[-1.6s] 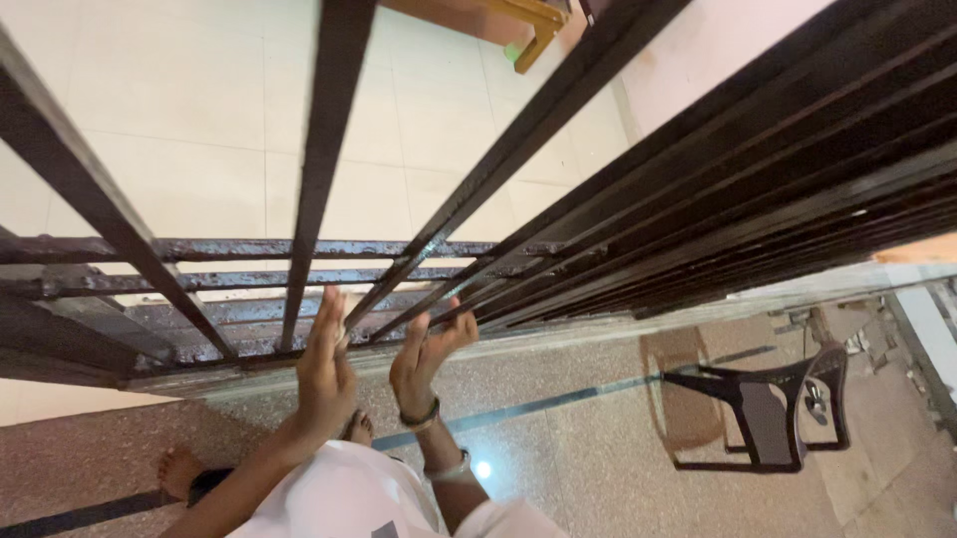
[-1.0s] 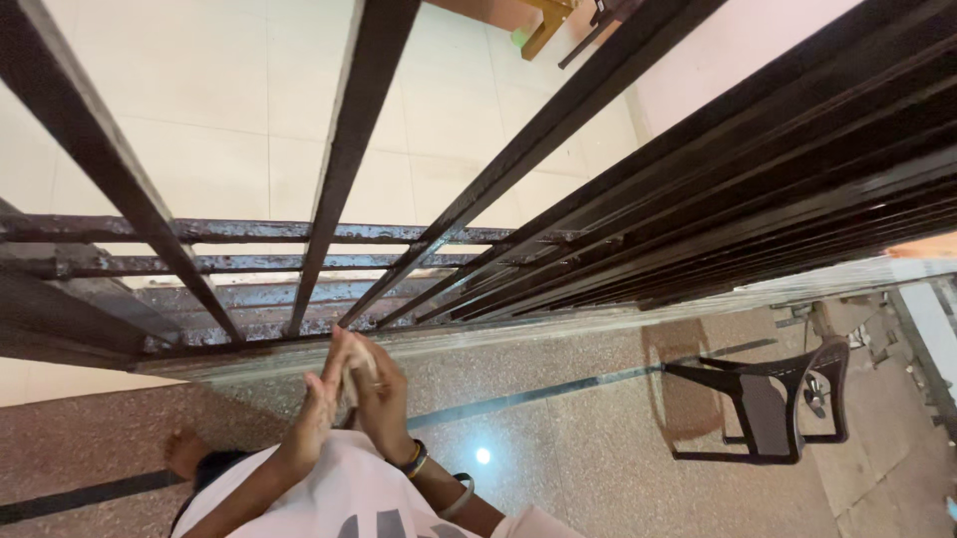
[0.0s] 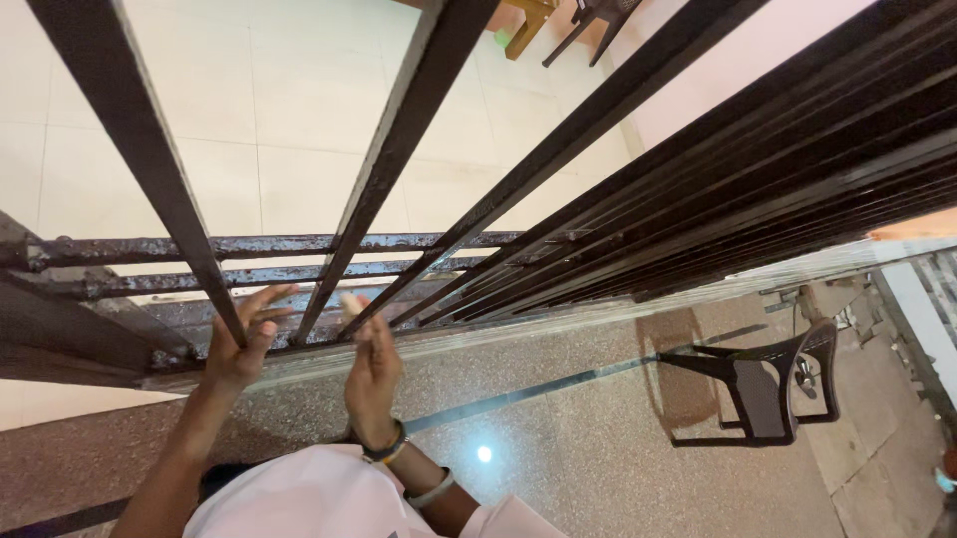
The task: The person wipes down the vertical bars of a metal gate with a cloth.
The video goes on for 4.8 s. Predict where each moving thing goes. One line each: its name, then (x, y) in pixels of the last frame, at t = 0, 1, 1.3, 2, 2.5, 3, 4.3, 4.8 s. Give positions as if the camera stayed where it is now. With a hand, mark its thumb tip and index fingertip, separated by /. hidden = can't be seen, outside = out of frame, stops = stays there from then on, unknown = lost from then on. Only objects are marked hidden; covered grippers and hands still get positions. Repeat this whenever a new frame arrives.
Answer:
small cream cloth: (354, 308) (364, 329) (302, 310) (330, 310) (343, 316) (315, 344) (344, 323) (275, 388)
left hand: (270, 324)/(281, 287) (280, 319)/(300, 310) (287, 319)/(303, 308) (280, 309)/(294, 301) (270, 307)/(291, 314) (265, 307)/(283, 316) (282, 326)/(253, 303) (274, 406)/(263, 355)
right hand: (361, 327)/(366, 296) (367, 344)/(391, 306) (327, 330)/(337, 298) (320, 347)/(337, 319) (342, 323)/(351, 295) (320, 349)/(321, 331) (330, 334)/(350, 325) (266, 424)/(293, 377)

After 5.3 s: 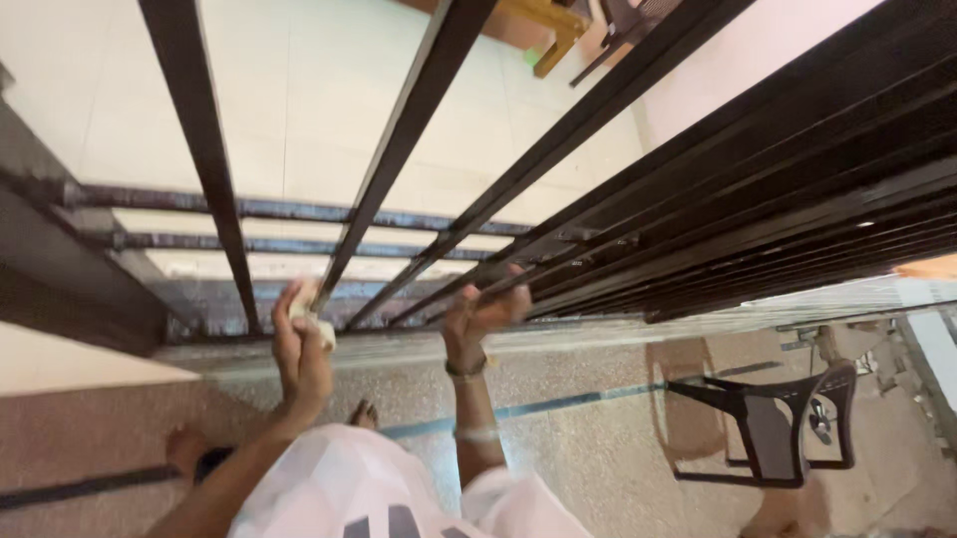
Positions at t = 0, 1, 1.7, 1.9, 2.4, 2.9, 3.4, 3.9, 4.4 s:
small cream cloth: (309, 312) (330, 280) (322, 308) (333, 287) (329, 319) (329, 305) (337, 292) (273, 325) (248, 278)
left hand: (304, 315)/(299, 279) (327, 295)/(326, 248) (328, 311)/(314, 270) (333, 296)/(324, 256) (354, 308)/(319, 279) (339, 300)/(317, 267) (343, 298)/(327, 253) (262, 340)/(250, 303) (282, 278)/(260, 256)
right hand: (477, 285)/(518, 284) (486, 276)/(488, 280) (482, 274)/(486, 277) (482, 273)/(488, 276) (482, 272)/(487, 275) (483, 271)/(488, 274) (484, 275)/(487, 278) (487, 275)/(491, 274) (487, 279)/(499, 276)

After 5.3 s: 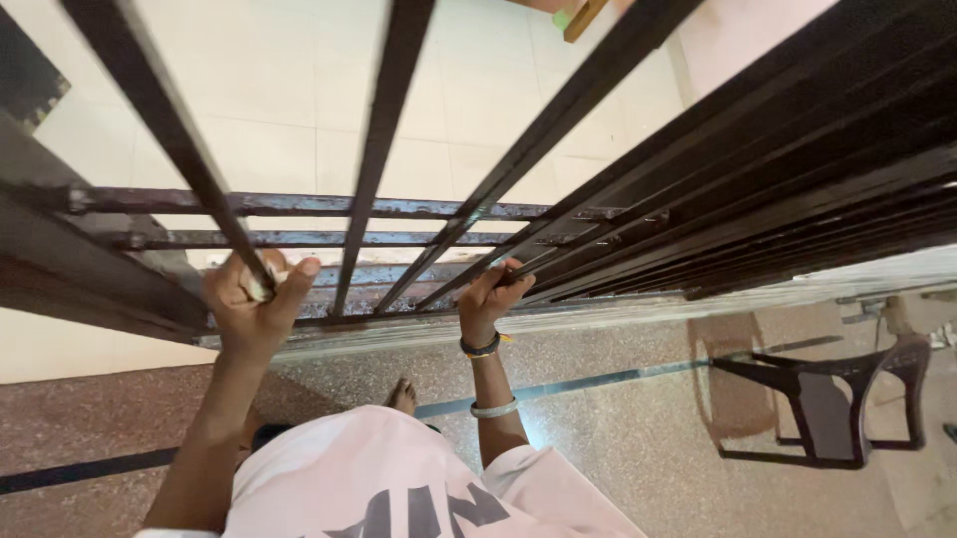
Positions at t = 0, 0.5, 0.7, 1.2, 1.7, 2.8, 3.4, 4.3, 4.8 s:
small cream cloth: (266, 278) (282, 314) (272, 303) (290, 327) (360, 351) (397, 346) (402, 326) (382, 325) (388, 324)
left hand: (308, 262)/(287, 291) (297, 331)/(270, 290) (294, 295)/(286, 270) (307, 327)/(300, 306) (356, 352)/(376, 337) (406, 360)/(391, 318) (372, 326)/(365, 311) (330, 312)/(335, 333) (339, 322)/(352, 303)
right hand: (500, 264)/(502, 265) (500, 268)/(519, 267) (498, 266)/(503, 265) (497, 272)/(510, 268) (366, 358)/(372, 299) (429, 314)/(409, 322) (408, 324)/(413, 298) (426, 312)/(415, 306) (428, 320)/(425, 301)

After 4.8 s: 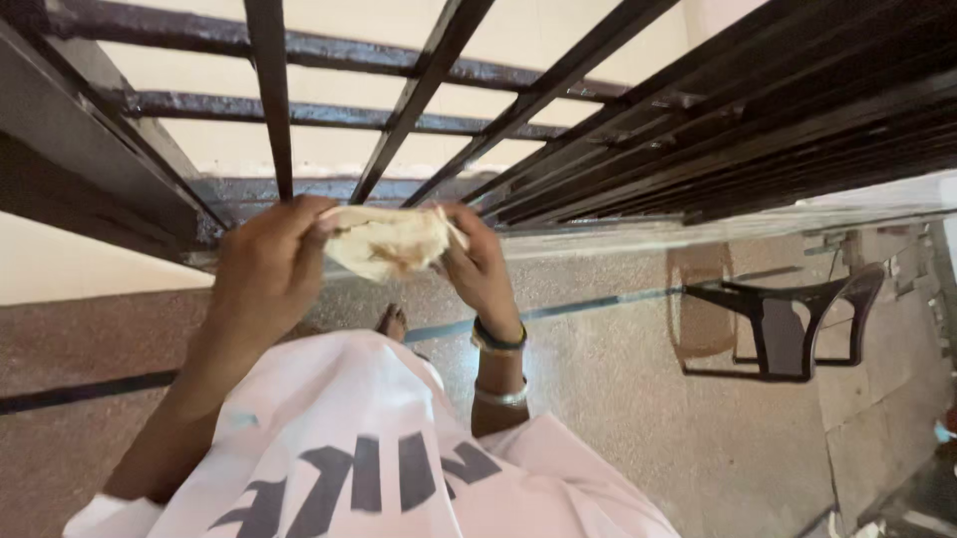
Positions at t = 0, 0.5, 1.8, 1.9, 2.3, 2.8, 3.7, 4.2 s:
small cream cloth: (386, 242) (393, 275) (374, 297) (385, 280) (389, 268) (392, 273) (354, 237) (348, 261)
left hand: (332, 237)/(346, 216) (335, 286)/(346, 277) (327, 291)/(338, 290) (326, 284)/(340, 290) (317, 249)/(338, 231) (330, 264)/(335, 236) (342, 250)/(352, 226) (305, 287)/(323, 227)
right hand: (430, 240)/(425, 219) (429, 324)/(424, 307) (422, 302)/(432, 305) (425, 281)/(432, 291) (435, 259)/(427, 235) (435, 267)/(429, 246) (375, 254)/(393, 220) (337, 302)/(359, 241)

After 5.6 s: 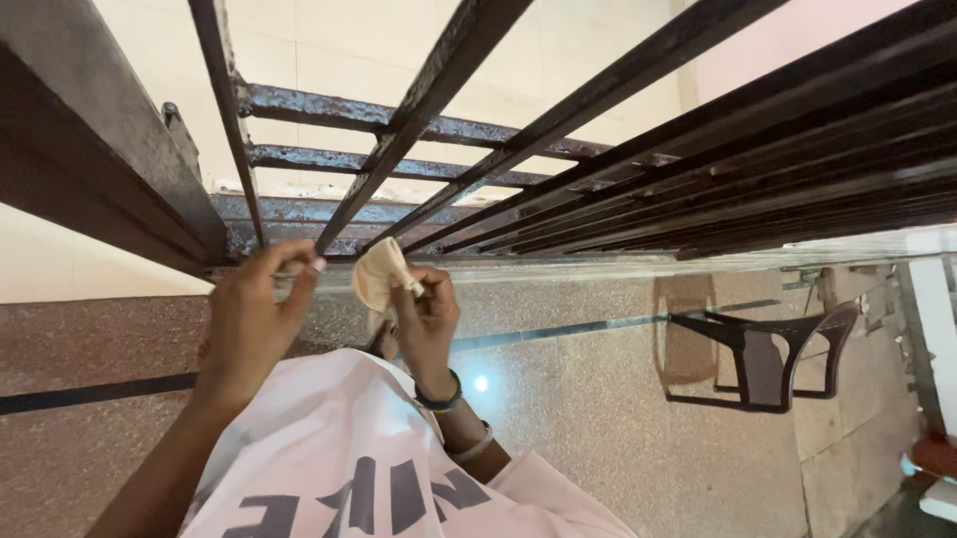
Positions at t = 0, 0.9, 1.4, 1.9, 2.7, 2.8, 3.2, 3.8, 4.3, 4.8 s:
small cream cloth: (381, 273) (369, 261) (376, 227) (415, 218) (340, 247) (379, 252) (340, 237) (344, 237) (340, 205) (343, 172)
left hand: (316, 265)/(305, 240) (291, 210)/(326, 153) (295, 212)/(349, 196) (286, 214)/(341, 202) (286, 208)/(317, 163) (286, 205)/(319, 161) (286, 204)/(320, 162) (289, 204)/(340, 173) (287, 204)/(336, 170) (287, 209)/(324, 196)
right hand: (396, 282)/(405, 273) (371, 265)/(369, 238) (383, 251)/(375, 235) (419, 238)/(434, 203) (361, 266)/(353, 231) (395, 272)/(404, 243) (348, 285)/(329, 247) (332, 264)/(326, 221) (332, 242)/(342, 195) (336, 225)/(342, 183)

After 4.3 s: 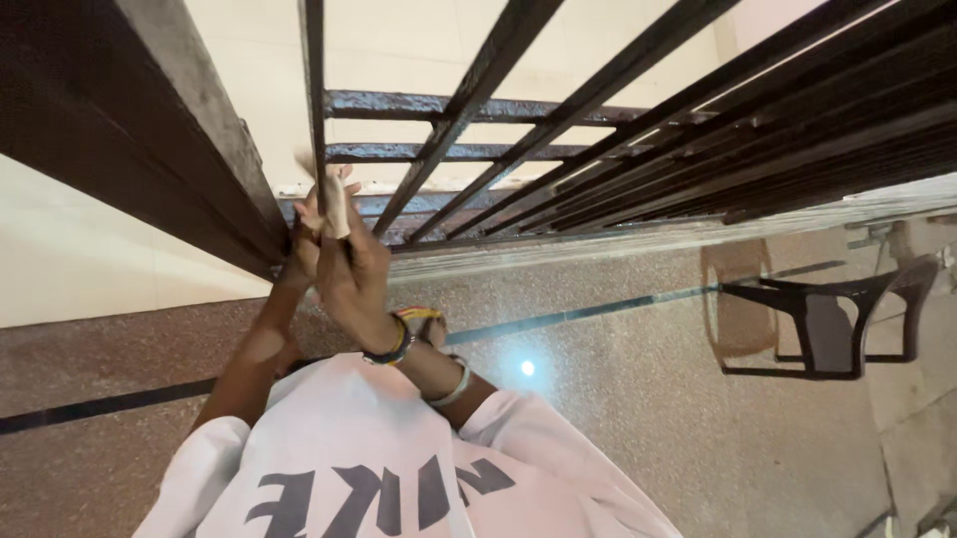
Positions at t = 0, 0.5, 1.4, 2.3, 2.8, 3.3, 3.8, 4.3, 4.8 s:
small cream cloth: (335, 200) (329, 166) (312, 229) (383, 238) (381, 257) (426, 239) (420, 232) (512, 262) (458, 233)
left hand: (293, 205)/(340, 168) (295, 210)/(332, 195) (291, 212)/(333, 175) (284, 210)/(324, 174) (310, 219)/(328, 181) (311, 220)/(328, 185) (294, 213)/(329, 184) (280, 216)/(337, 208) (276, 215)/(337, 211)
right hand: (331, 237)/(335, 190) (329, 219)/(329, 177) (345, 278)/(327, 238) (393, 289)/(375, 243) (396, 290)/(385, 264) (428, 276)/(419, 259) (429, 266)/(415, 233) (509, 283)/(504, 273) (451, 270)/(447, 234)

